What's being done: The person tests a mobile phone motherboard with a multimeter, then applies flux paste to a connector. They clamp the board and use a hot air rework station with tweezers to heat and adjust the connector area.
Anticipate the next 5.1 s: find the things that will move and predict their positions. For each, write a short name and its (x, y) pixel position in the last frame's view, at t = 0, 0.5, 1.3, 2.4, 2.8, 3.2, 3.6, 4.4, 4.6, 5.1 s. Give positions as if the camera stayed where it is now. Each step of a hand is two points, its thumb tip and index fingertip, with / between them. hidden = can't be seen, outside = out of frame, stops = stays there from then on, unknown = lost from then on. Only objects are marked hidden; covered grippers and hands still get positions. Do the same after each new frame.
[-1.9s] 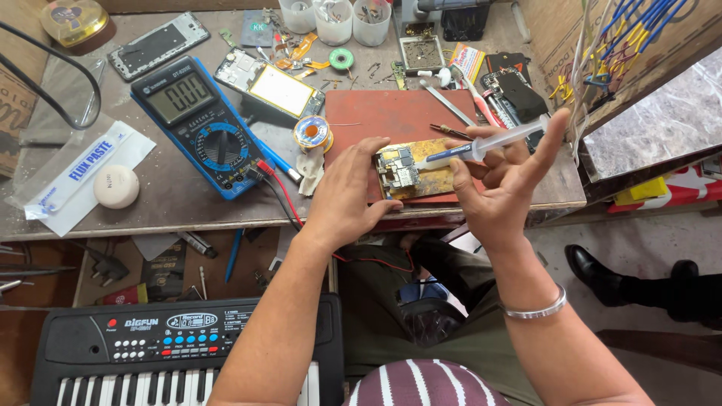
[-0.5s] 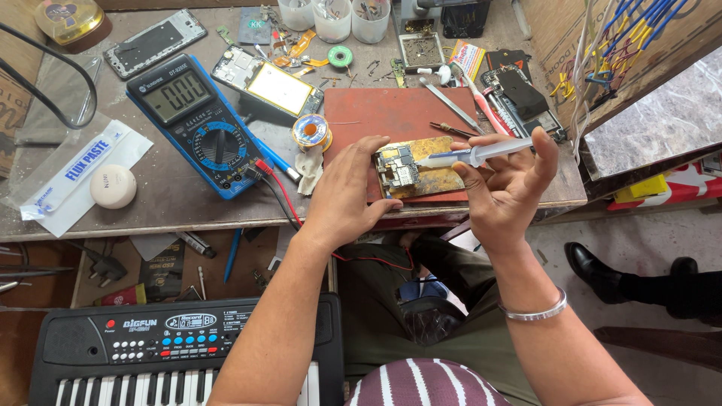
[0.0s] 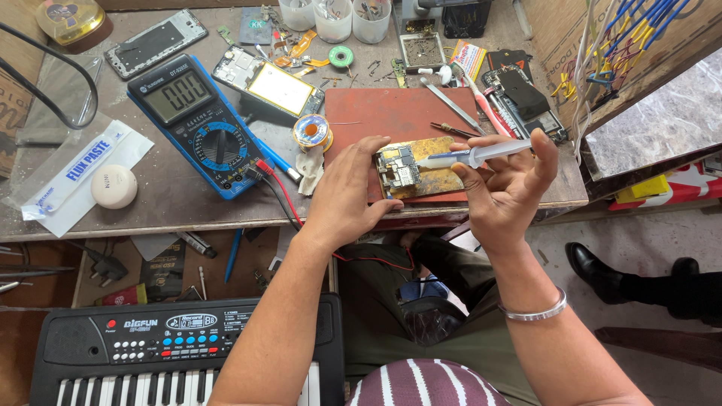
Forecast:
flux syringe: (474, 156) (471, 154) (466, 150) (470, 147) (470, 147) (472, 149) (472, 151) (472, 154) (472, 155) (528, 133)
right hand: (459, 168)/(536, 137) (456, 168)/(532, 135) (453, 165)/(525, 131) (456, 160)/(527, 127) (459, 161)/(528, 128) (460, 163)/(531, 131) (460, 166)/(531, 133) (462, 168)/(533, 136) (460, 168)/(533, 136) (522, 140)/(611, 117)

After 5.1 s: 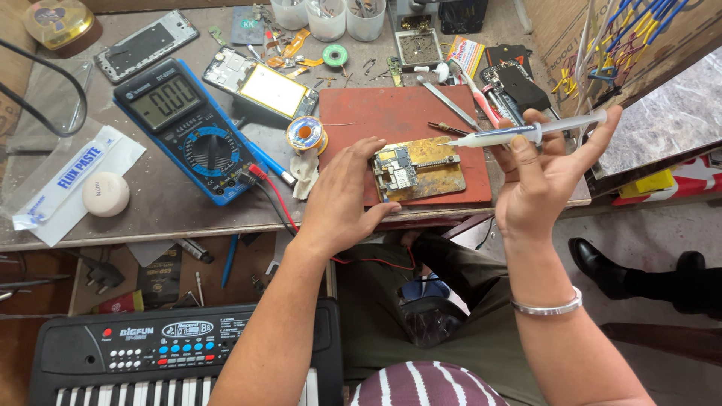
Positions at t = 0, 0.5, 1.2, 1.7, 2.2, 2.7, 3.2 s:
flux syringe: (528, 132) (505, 141) (516, 194) (515, 224) (486, 193) (462, 168) (475, 162)
left hand: (397, 209)/(379, 141) (392, 233)/(365, 163) (395, 276)/(363, 204) (402, 296)/(373, 221) (398, 267)/(369, 204) (385, 236)/(362, 183) (391, 234)/(364, 181)
right hand: (521, 140)/(612, 116) (502, 149)/(591, 112) (517, 201)/(542, 176) (553, 236)/(534, 220) (520, 202)/(505, 185) (498, 162)/(501, 153) (498, 157)/(504, 148)

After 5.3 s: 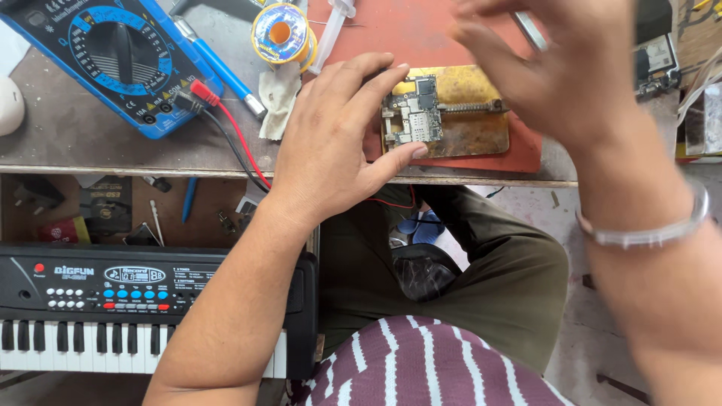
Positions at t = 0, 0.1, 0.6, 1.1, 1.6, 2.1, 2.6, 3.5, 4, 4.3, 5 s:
brass PCB holder with phone motherboard: (444, 112) (444, 112) (451, 106) (470, 122) (455, 123) (463, 140) stops
left hand: (419, 153)/(398, 69) (417, 151)/(398, 68) (422, 147)/(404, 60) (421, 187)/(411, 63) (445, 216)/(405, 83) (450, 235)/(405, 100) (457, 242)/(413, 109) (462, 239)/(414, 106) (453, 228)/(414, 97) (453, 219)/(415, 89) (446, 206)/(411, 70)
right hand: (477, 25)/outside (513, 58)/(540, 42) (507, 112)/(525, 116) (551, 122)/(564, 123) (540, 153)/(578, 132) (545, 180)/(578, 157) (555, 191)/(582, 165) (552, 189)/(579, 166) (550, 180)/(577, 158) (549, 170)/(574, 148) (531, 139)/(552, 117)

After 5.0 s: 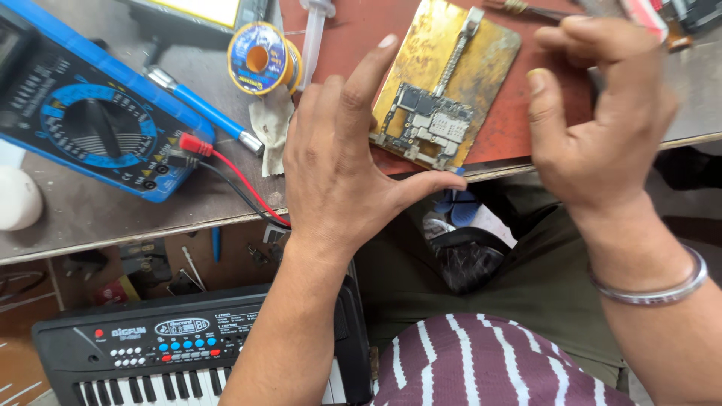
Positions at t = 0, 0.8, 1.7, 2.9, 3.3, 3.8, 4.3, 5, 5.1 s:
brass PCB holder with phone motherboard: (446, 86) (374, 38) (362, 37) (385, 25) stops
left hand: (462, 189)/(382, 40) (374, 115)/outside (317, 92)/outside (340, 83)/outside (330, 90)/outside (323, 87)/outside (350, 96)/outside (359, 100)/outside (358, 99)/outside
right hand: (554, 87)/(576, 54) (430, 21)/outside (431, 37)/(438, 31) outside outside outside outside (481, 58)/outside (464, 38)/outside

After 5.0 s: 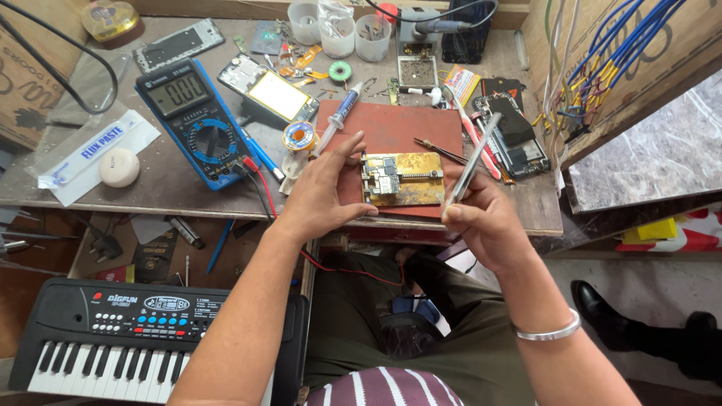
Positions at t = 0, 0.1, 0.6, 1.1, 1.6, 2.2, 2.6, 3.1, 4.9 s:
silver tweezers: (474, 160) (487, 164) (504, 173) (534, 178) (441, 120) (421, 130) stops
dark tweezers with wrapped end: (442, 152) (442, 152) (442, 152) (442, 152) (442, 152) (443, 150) (452, 133) (453, 126) (472, 124)
left hand: (374, 217)/(360, 133) (373, 216)/(359, 133) (377, 213)/(361, 133) (377, 204)/(361, 137) (377, 201)/(362, 135) (373, 199)/(355, 136) (360, 190)/(342, 136) outside (241, 109)/(243, 131)
right hand: (454, 209)/(452, 177) (445, 196)/(452, 177) (446, 169)/(457, 164) (528, 164)/(500, 183) (441, 132)/(449, 118) (454, 161)/(454, 151) (455, 146)/(459, 129) (452, 127)/(471, 104) (455, 132)/(468, 116)

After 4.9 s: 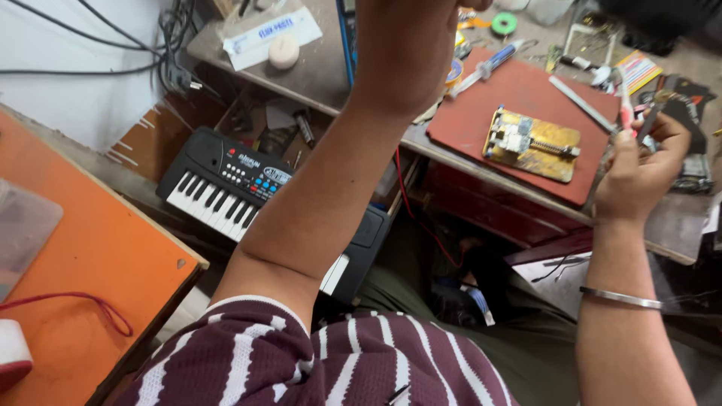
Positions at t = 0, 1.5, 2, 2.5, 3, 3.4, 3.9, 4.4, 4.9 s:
dark tweezers with wrapped end: (649, 120) (692, 136) (690, 137) stops
black hot air gun handle: (666, 20) outside (618, 25) (638, 35) (634, 61) (641, 59) (644, 64) stops
left hand: (471, 1)/(462, 24) (568, 11)/outside (616, 26)/outside (636, 27)/outside (653, 26)/(662, 17) (663, 31)/(674, 17) (668, 37)/(680, 17) (666, 38)/(671, 22) (668, 41)/(674, 28)
right hand: (625, 121)/(651, 108) (664, 161)/(682, 148) (662, 158)/(681, 144) (660, 158)/(679, 146) (664, 154)/(683, 143) stops

